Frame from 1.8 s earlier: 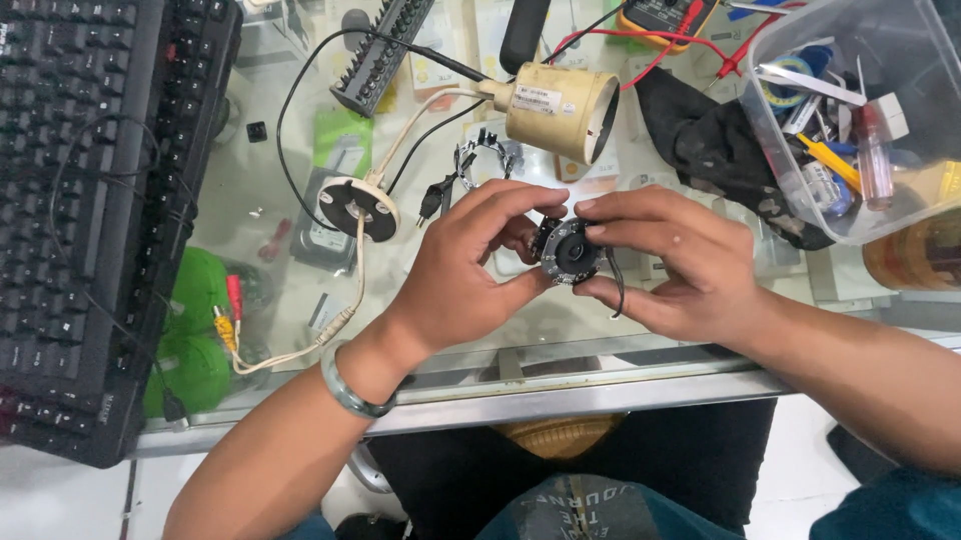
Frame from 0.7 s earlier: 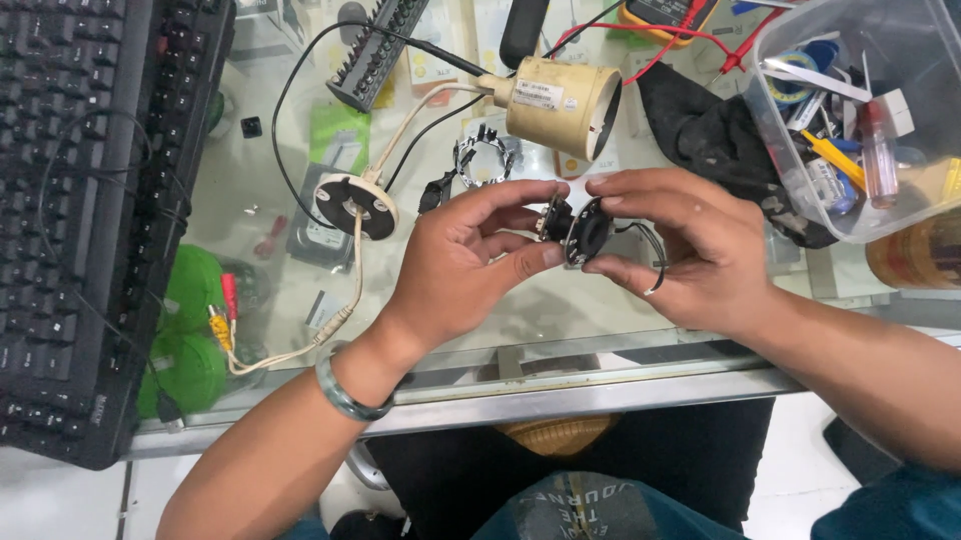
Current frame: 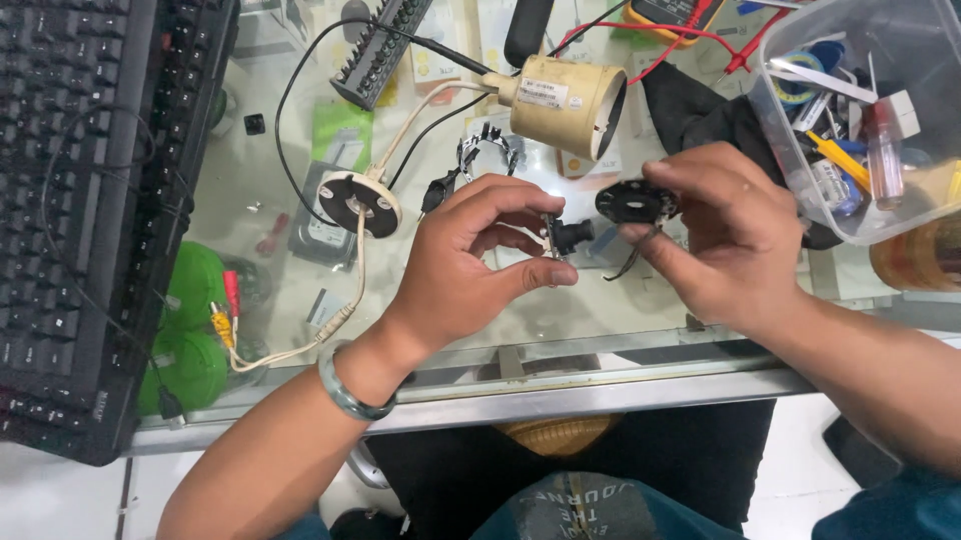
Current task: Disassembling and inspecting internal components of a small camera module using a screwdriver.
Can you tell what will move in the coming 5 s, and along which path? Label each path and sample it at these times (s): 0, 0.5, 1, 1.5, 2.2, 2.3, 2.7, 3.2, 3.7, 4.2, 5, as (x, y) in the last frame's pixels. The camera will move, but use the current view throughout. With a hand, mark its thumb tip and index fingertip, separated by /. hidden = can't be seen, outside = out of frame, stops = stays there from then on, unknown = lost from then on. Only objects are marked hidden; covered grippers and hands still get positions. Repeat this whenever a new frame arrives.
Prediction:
round black LED ring board: (635, 201) (605, 207) (592, 229) (601, 247) (602, 251) (600, 251) (593, 253) (582, 242) (586, 273) (591, 278) (596, 256)
square camera circuit board with lens: (557, 235) (555, 236) (557, 248) (570, 248) (583, 233) (582, 231) (580, 231) (588, 238) (597, 245) (598, 248) (621, 259)
left hand: (572, 276)/(558, 208) (573, 274)/(557, 210) (578, 277)/(560, 221) (572, 266)/(566, 227) (527, 243)/(571, 220) (523, 244)/(573, 217) (570, 270)/(573, 221) (551, 251)/(554, 225) (562, 270)/(569, 258) (560, 272)/(572, 282) (544, 263)/(543, 262)
right hand: (628, 226)/(653, 170) (655, 262)/(640, 194) (612, 265)/(614, 230) (594, 294)/(630, 217) (591, 294)/(625, 225) (591, 294)/(624, 226) (585, 292)/(612, 229) (659, 209)/(622, 196) (686, 203)/(631, 190) (643, 305)/(604, 219) (628, 299)/(629, 238)

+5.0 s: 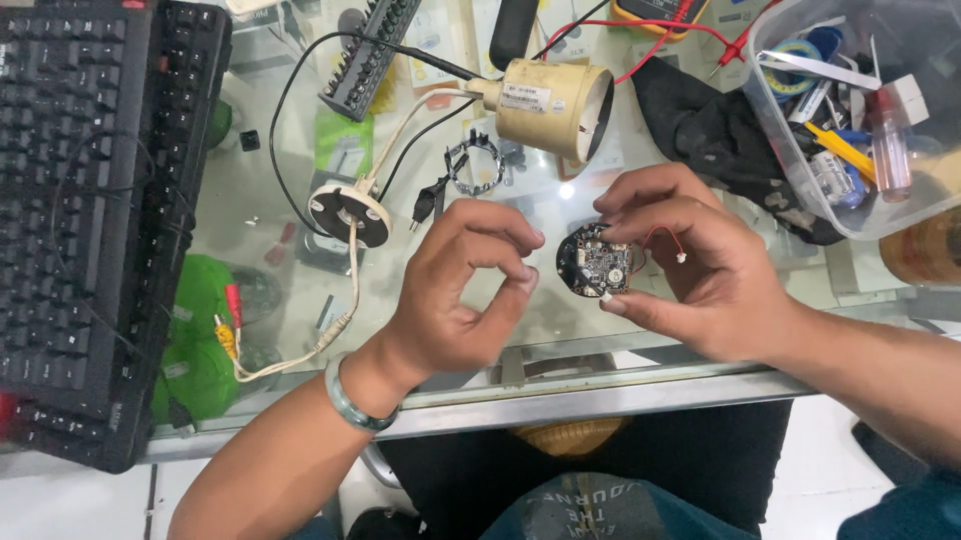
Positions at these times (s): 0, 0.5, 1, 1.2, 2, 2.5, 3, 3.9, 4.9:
round black LED ring board: (578, 261) (576, 267) (574, 280) (572, 277) (550, 266) (541, 267) (541, 269) (546, 274) hidden
square camera circuit board with lens: (604, 262) (602, 270) (581, 254) (579, 250) (576, 265) (567, 268) (569, 270) (575, 277) (588, 284)
left hand: (524, 270)/(521, 269) (545, 291)/(525, 254) (574, 291)/(550, 212) (568, 278)/(546, 209) (578, 303)/(556, 218) (575, 297)/(545, 209) (575, 302)/(548, 208) (582, 308)/(563, 217) (586, 309)/(587, 266)
right hand: (612, 304)/(610, 242) (615, 304)/(609, 248) (600, 282)/(580, 230) (596, 280)/(579, 227) (596, 308)/(589, 227) (652, 243)/(637, 220) (657, 262)/(652, 249) (630, 269)/(636, 254) (617, 277)/(621, 273)

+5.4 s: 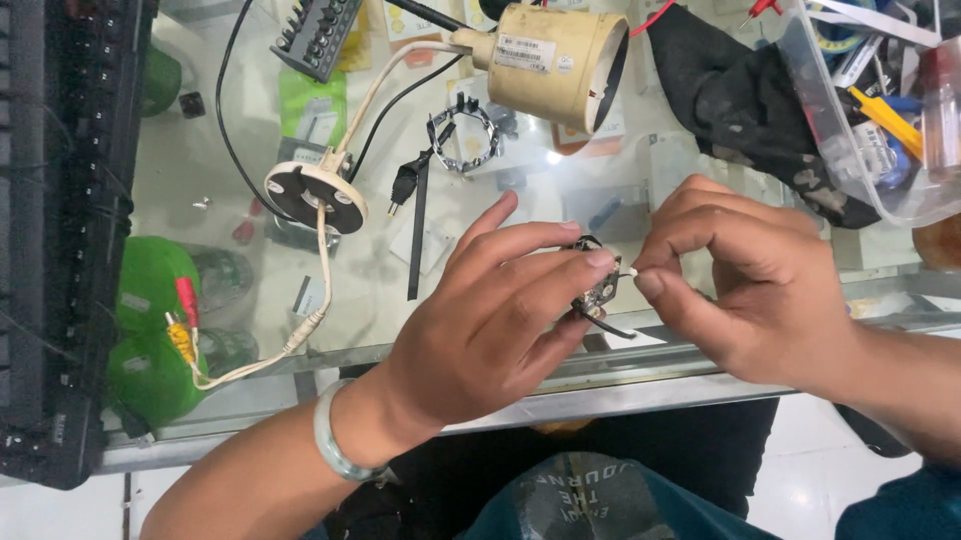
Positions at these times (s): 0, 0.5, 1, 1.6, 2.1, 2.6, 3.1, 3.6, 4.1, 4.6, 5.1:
square camera circuit board with lens: (598, 287) (597, 293) (585, 258) hidden hidden (603, 337) (606, 333) (604, 328) (604, 327) (607, 325) (611, 324)
left hand: (593, 309)/(600, 269) (591, 301)/(606, 274) (589, 295)/(613, 275) (610, 320)/(626, 291) (589, 305)/(626, 291) (606, 335)/(612, 293) (603, 341)/(618, 296) (604, 346)/(603, 273) (609, 343)/(598, 264) (609, 339)/(570, 265) (609, 343)/(565, 264)
right hand: (641, 274)/(645, 267) (644, 252)/(659, 268) (624, 291)/(649, 280) (628, 292)/(656, 288) (629, 290)/(653, 290) (626, 313)/(650, 300) (627, 323)/(649, 305) (624, 325)/(642, 304) (621, 303)/(646, 296) (632, 331)/(645, 298) (630, 321)/(644, 303)

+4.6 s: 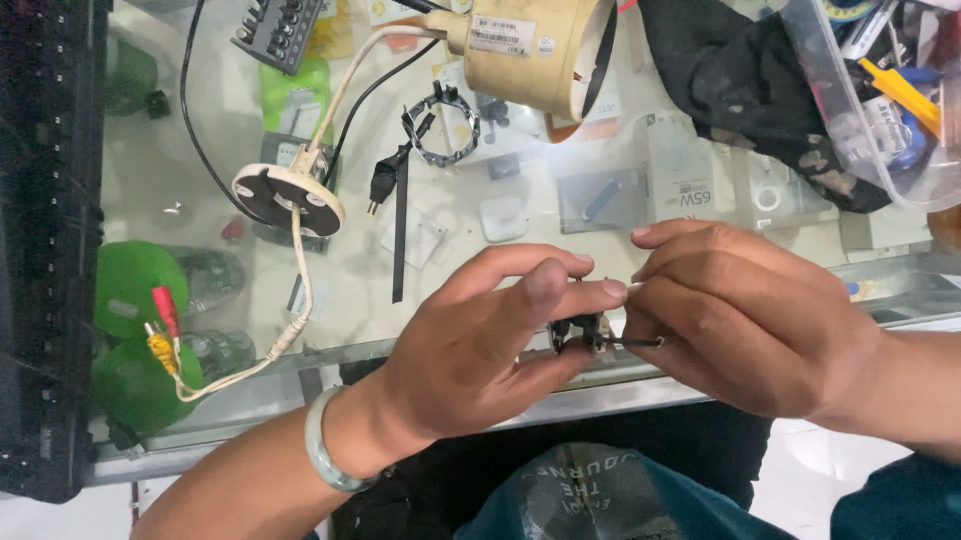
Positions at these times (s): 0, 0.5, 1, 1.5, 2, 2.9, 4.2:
round black LED ring board: (557, 333) (561, 330) (557, 335) (559, 343) (544, 300) (556, 277) hidden
square camera circuit board with lens: (596, 330) (600, 329) (597, 333) (599, 338) (589, 295) (594, 255) (591, 230)
left hand: (603, 339)/(548, 275) (602, 344)/(542, 274) (600, 344)/(510, 273) (601, 363)/(495, 256) (588, 347)/(463, 145) (595, 314)/(565, 213) (580, 298)/(556, 194)
right hand: (624, 333)/(638, 298) (622, 324)/(637, 303) (618, 292)/(635, 301) (615, 294)/(624, 299) (728, 282)/(685, 246) (603, 302)/(588, 213) (607, 282)/(645, 182)

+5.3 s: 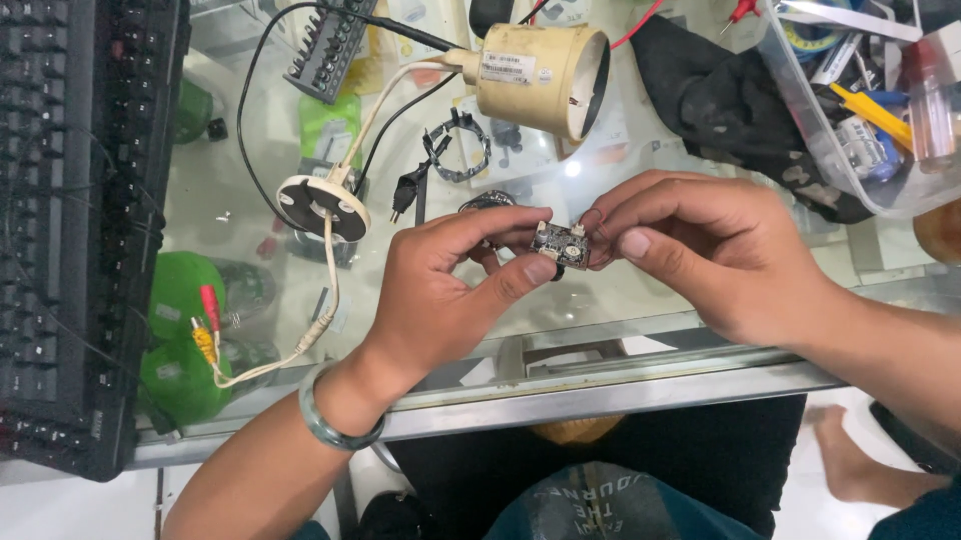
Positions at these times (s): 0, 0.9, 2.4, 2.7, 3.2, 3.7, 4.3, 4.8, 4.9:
round black LED ring board: (488, 208) (488, 208) (505, 283) (527, 284) (503, 282) (498, 285) (523, 274) (544, 265) (544, 267)
square camera circuit board with lens: (560, 245) (597, 213) (606, 272) (607, 270) (587, 263) (587, 278) (588, 283) (594, 279) (595, 279)
left hand: (549, 266)/(544, 218) (382, 241)/(434, 187) (530, 273)/(537, 267) (538, 280)/(541, 260) (535, 281)/(543, 271) (539, 284)/(544, 267) (539, 294)/(559, 276) (560, 309)/(567, 288) (564, 309)/(568, 290)
right hand: (626, 244)/(598, 242) (615, 253)/(634, 189) (619, 332)/(625, 252) (618, 328)/(626, 251) (612, 319)/(602, 253) (607, 320)/(583, 237) (587, 321)/(581, 259) (589, 310)/(601, 253) (590, 311)/(603, 254)

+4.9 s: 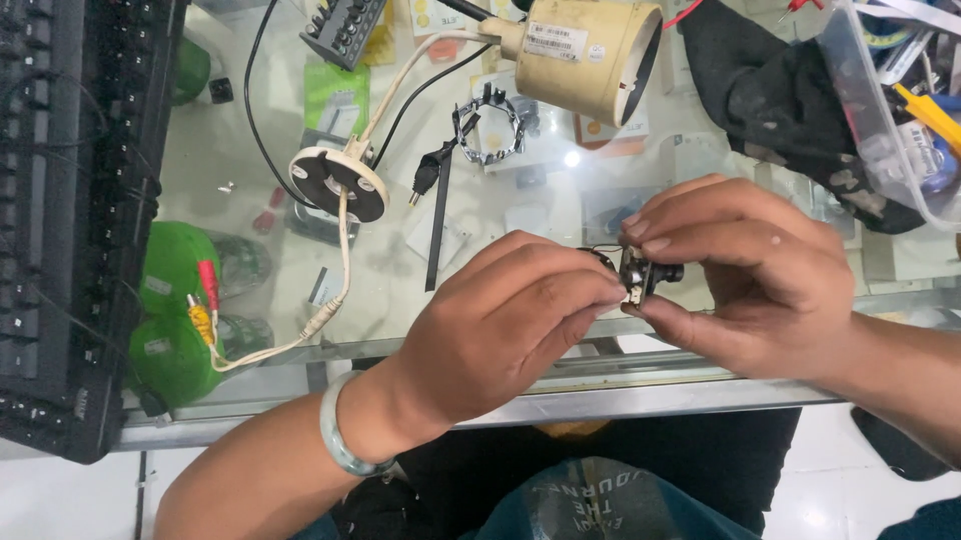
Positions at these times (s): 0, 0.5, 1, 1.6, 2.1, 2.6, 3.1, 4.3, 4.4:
round black LED ring board: (596, 262) (583, 253) (591, 268) (594, 277) (586, 276) (578, 275) (570, 274) (584, 281) (584, 278)
square camera circuit board with lens: (640, 278) (637, 280) (634, 290) (635, 296) stops
left hand: (609, 309)/(617, 288) (607, 307)/(615, 291) (611, 327)/(621, 308) (611, 330)/(618, 317) (615, 333)/(614, 325) (617, 321)/(610, 311) (618, 321)/(613, 314) (620, 329)/(615, 318) (621, 330)/(618, 317)
right hand: (631, 311)/(652, 252) (622, 312)/(645, 257) (625, 313)/(638, 265) (619, 310)/(640, 268) (622, 319)/(635, 273) (644, 341)/(627, 259) (642, 348)/(624, 265) (636, 341)/(637, 275) (637, 346)/(638, 277)

